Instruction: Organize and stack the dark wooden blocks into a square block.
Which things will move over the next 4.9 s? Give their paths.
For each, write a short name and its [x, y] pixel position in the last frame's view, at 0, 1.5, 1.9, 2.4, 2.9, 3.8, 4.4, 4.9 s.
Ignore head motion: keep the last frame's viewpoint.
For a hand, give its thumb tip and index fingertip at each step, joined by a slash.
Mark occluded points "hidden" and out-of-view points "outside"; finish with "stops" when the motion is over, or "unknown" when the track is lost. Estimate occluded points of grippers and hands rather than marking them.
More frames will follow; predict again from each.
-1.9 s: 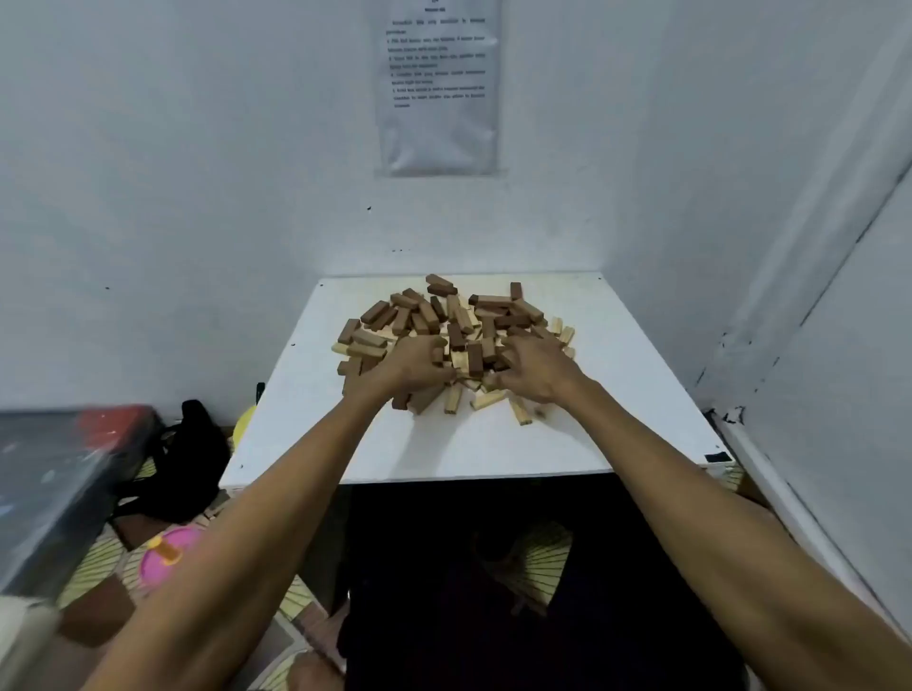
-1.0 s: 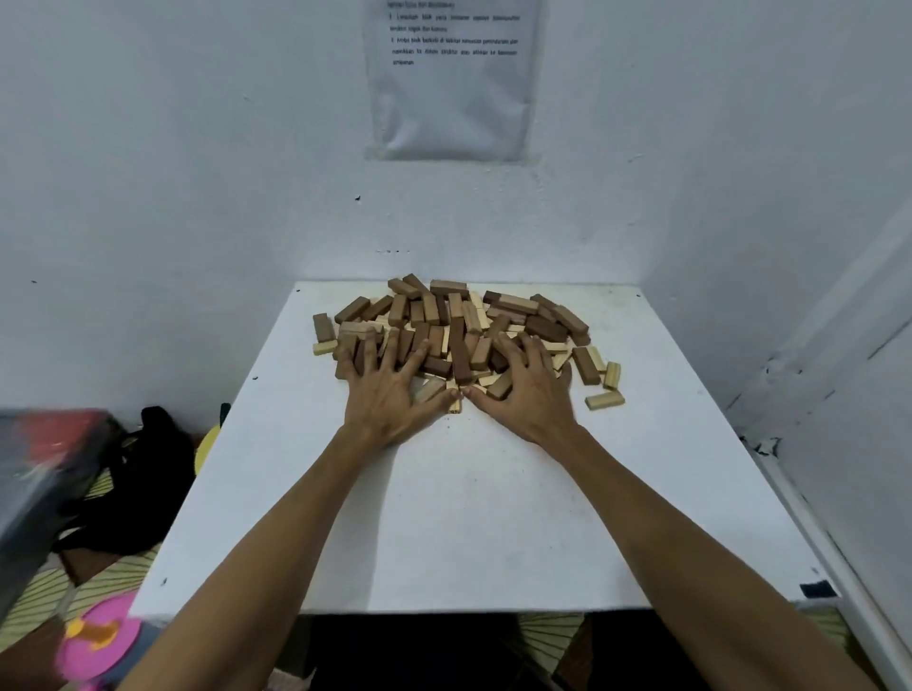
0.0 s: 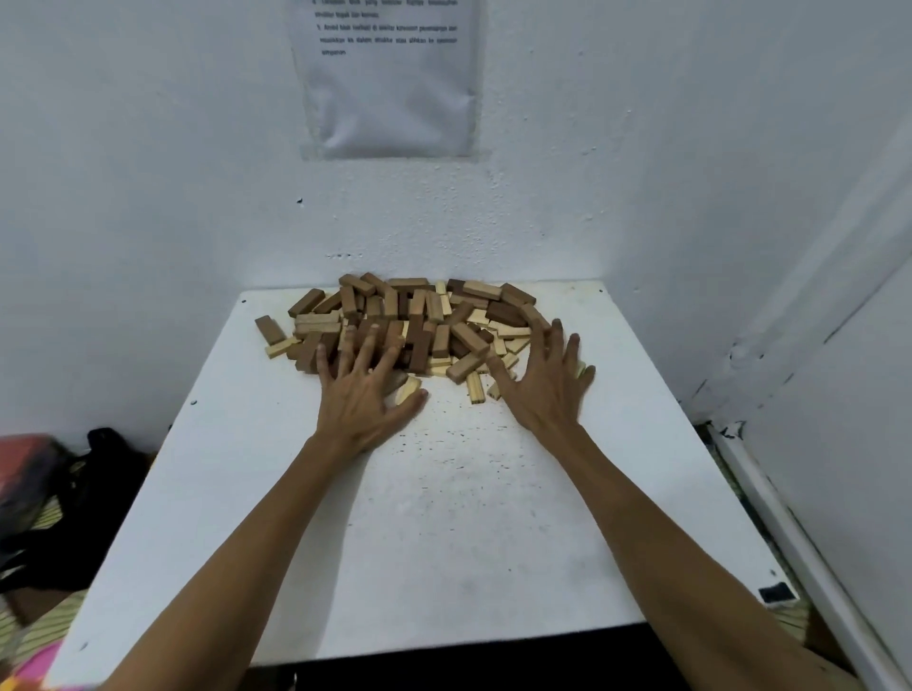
dark wooden block: hidden hidden hidden hidden hidden [431, 453] [454, 451] [459, 450]
pair of dark wooden blocks: hidden hidden hidden [404, 349] [402, 358] [464, 481] stops
left hand: [422, 388]/[399, 332] [318, 324]/[309, 314] [358, 391]/[359, 376] [337, 403]/[344, 379] [331, 396]/[340, 376] [407, 469]/[416, 444] [444, 500]/[439, 430] [450, 499]/[447, 439]
right hand: [492, 355]/[538, 323] [453, 337]/[465, 325] [406, 367]/[417, 347] [412, 358]/[409, 330] [396, 364]/[394, 327] [470, 500]/[464, 469] [465, 497]/[474, 424] [469, 499]/[469, 431]

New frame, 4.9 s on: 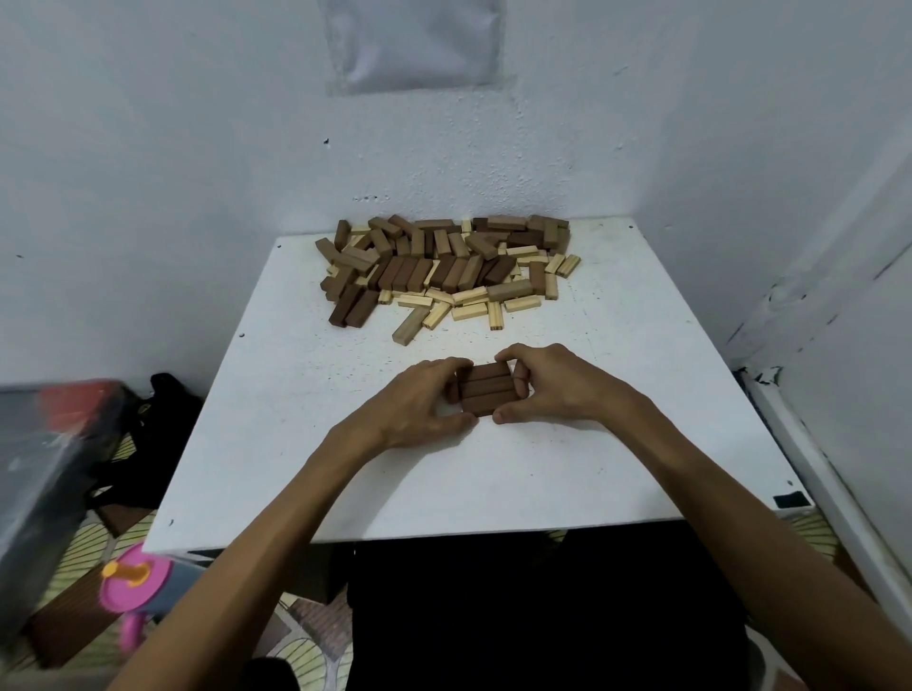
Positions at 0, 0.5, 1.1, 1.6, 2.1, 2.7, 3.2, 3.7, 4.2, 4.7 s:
dark wooden block: [484, 372] [483, 374] [484, 373] [484, 374] [509, 377] [666, 358] stops
pair of dark wooden blocks: [489, 395] [488, 398] [488, 397] [489, 398] [512, 401] [663, 380] stops
left hand: [476, 416]/[473, 364] [473, 417]/[466, 368] [473, 418]/[467, 373] [477, 419]/[470, 378] [492, 424]/[485, 394] [638, 393]/[640, 362] [635, 390]/[645, 346] [634, 394]/[647, 338] [580, 355]/[581, 322] [451, 351]/[444, 321]
right hand: [494, 415]/[494, 357] [503, 417]/[496, 366] [505, 415]/[498, 369] [505, 416]/[501, 372] [531, 417]/[526, 384] [674, 405]/[683, 376] [678, 404]/[693, 359] [668, 404]/[694, 349] [618, 375]/[629, 327] [492, 359]/[491, 316]

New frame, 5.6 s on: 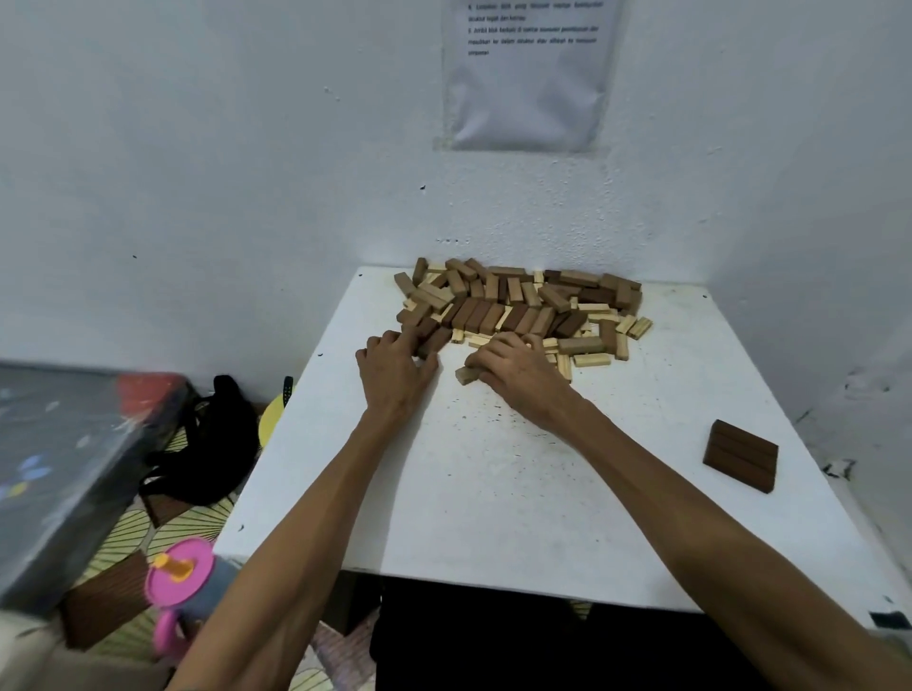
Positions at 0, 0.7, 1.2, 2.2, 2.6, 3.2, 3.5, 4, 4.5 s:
pair of dark wooden blocks: [428, 339] [481, 430] [507, 452] [509, 455] [541, 449] [705, 440] [741, 438] stops
grey-brown wooden block: [470, 373] [512, 450] [538, 451] [540, 457] [570, 453] [736, 452] [773, 453] stops
left hand: [429, 355]/[422, 346] [469, 454]/[467, 437] [494, 482]/[497, 431] [511, 480]/[513, 429] [542, 475]/[546, 425] [702, 465]/[711, 421] [732, 469]/[750, 414] stops
right hand: [480, 369]/[473, 364] [531, 452]/[520, 444] [535, 482]/[542, 419] [527, 482]/[527, 440] [558, 475]/[560, 431] [717, 475]/[728, 425] [753, 473]/[771, 420] stops

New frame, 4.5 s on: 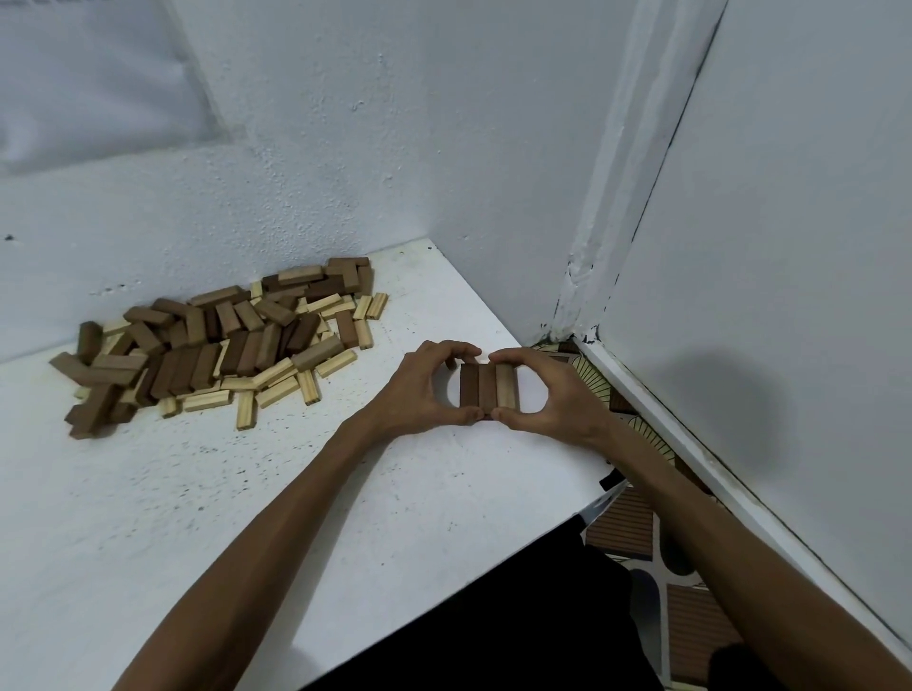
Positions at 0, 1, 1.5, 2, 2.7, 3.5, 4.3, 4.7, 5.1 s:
left hand: [482, 415]/[476, 354] [476, 417]/[468, 350] [477, 417]/[469, 350] [477, 419]/[468, 350] [478, 422]/[464, 347] [478, 425]/[465, 349] [385, 403]/[375, 363] [317, 356]/[308, 353] [326, 349]/[311, 324]
right hand: [497, 410]/[498, 355] [494, 421]/[497, 351] [494, 419]/[496, 352] [495, 419]/[498, 355] [491, 421]/[494, 353] [491, 425]/[498, 351] [422, 392]/[411, 345] [371, 361]/[358, 331] [356, 346]/[350, 335]

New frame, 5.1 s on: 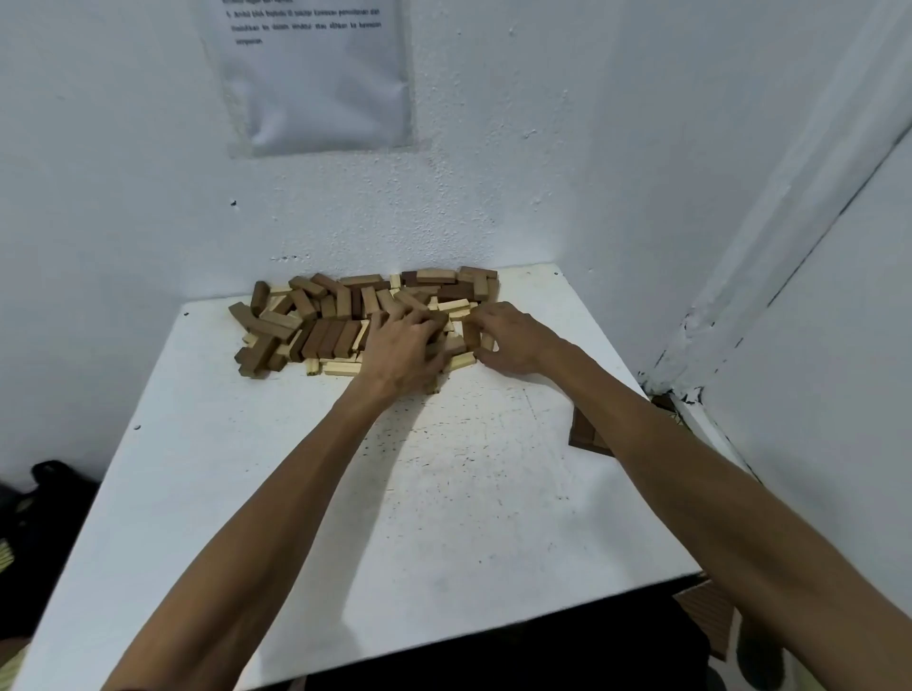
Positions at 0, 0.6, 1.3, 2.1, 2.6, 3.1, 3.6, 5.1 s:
pair of dark and tan wooden blocks: [450, 342] [443, 347] [430, 449] [448, 463] [451, 457] [453, 456] [452, 456] [599, 405]
brown wooden block: [472, 332] [476, 337] [483, 472] [463, 490] [458, 485] [454, 484] [454, 484] [597, 428]
left hand: [453, 348]/[442, 322] [450, 357]/[442, 341] [438, 467]/[426, 456] [454, 505]/[441, 440] [441, 498]/[434, 438] [440, 495]/[438, 438] [437, 497]/[437, 438] [574, 437]/[578, 402]
right hand: [478, 351]/[473, 340] [474, 353]/[476, 333] [482, 491]/[486, 463] [466, 501]/[467, 427] [463, 501]/[462, 436] [461, 501]/[464, 439] [459, 502]/[465, 441] [619, 451]/[614, 409]

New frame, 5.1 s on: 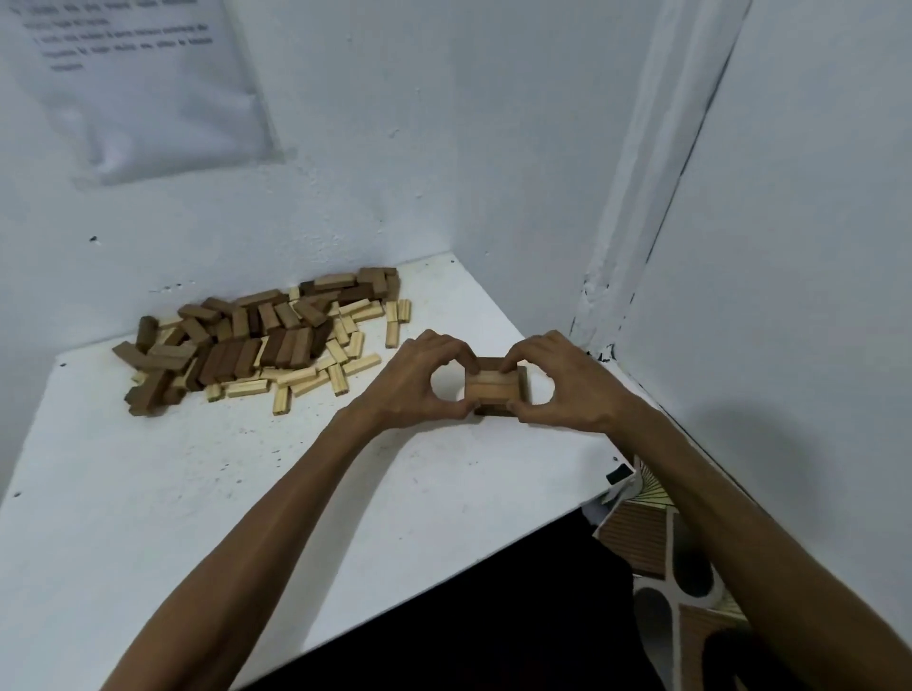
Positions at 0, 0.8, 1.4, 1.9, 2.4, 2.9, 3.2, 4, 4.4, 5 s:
left hand: [475, 405]/[473, 372] [489, 405]/[487, 372] [486, 403]/[486, 369] [493, 413]/[477, 341] [493, 412]/[480, 343] [490, 403]/[475, 341] [489, 404]/[476, 345] [487, 401]/[470, 339] [437, 369]/[435, 340] [302, 358]/[293, 349]
right hand: [514, 408]/[506, 372] [526, 408]/[519, 373] [524, 408]/[518, 372] [518, 413]/[524, 346] [518, 415]/[523, 348] [519, 408]/[519, 347] [518, 408]/[520, 348] [514, 401]/[523, 337] [475, 373]/[475, 323] [353, 367]/[344, 336]

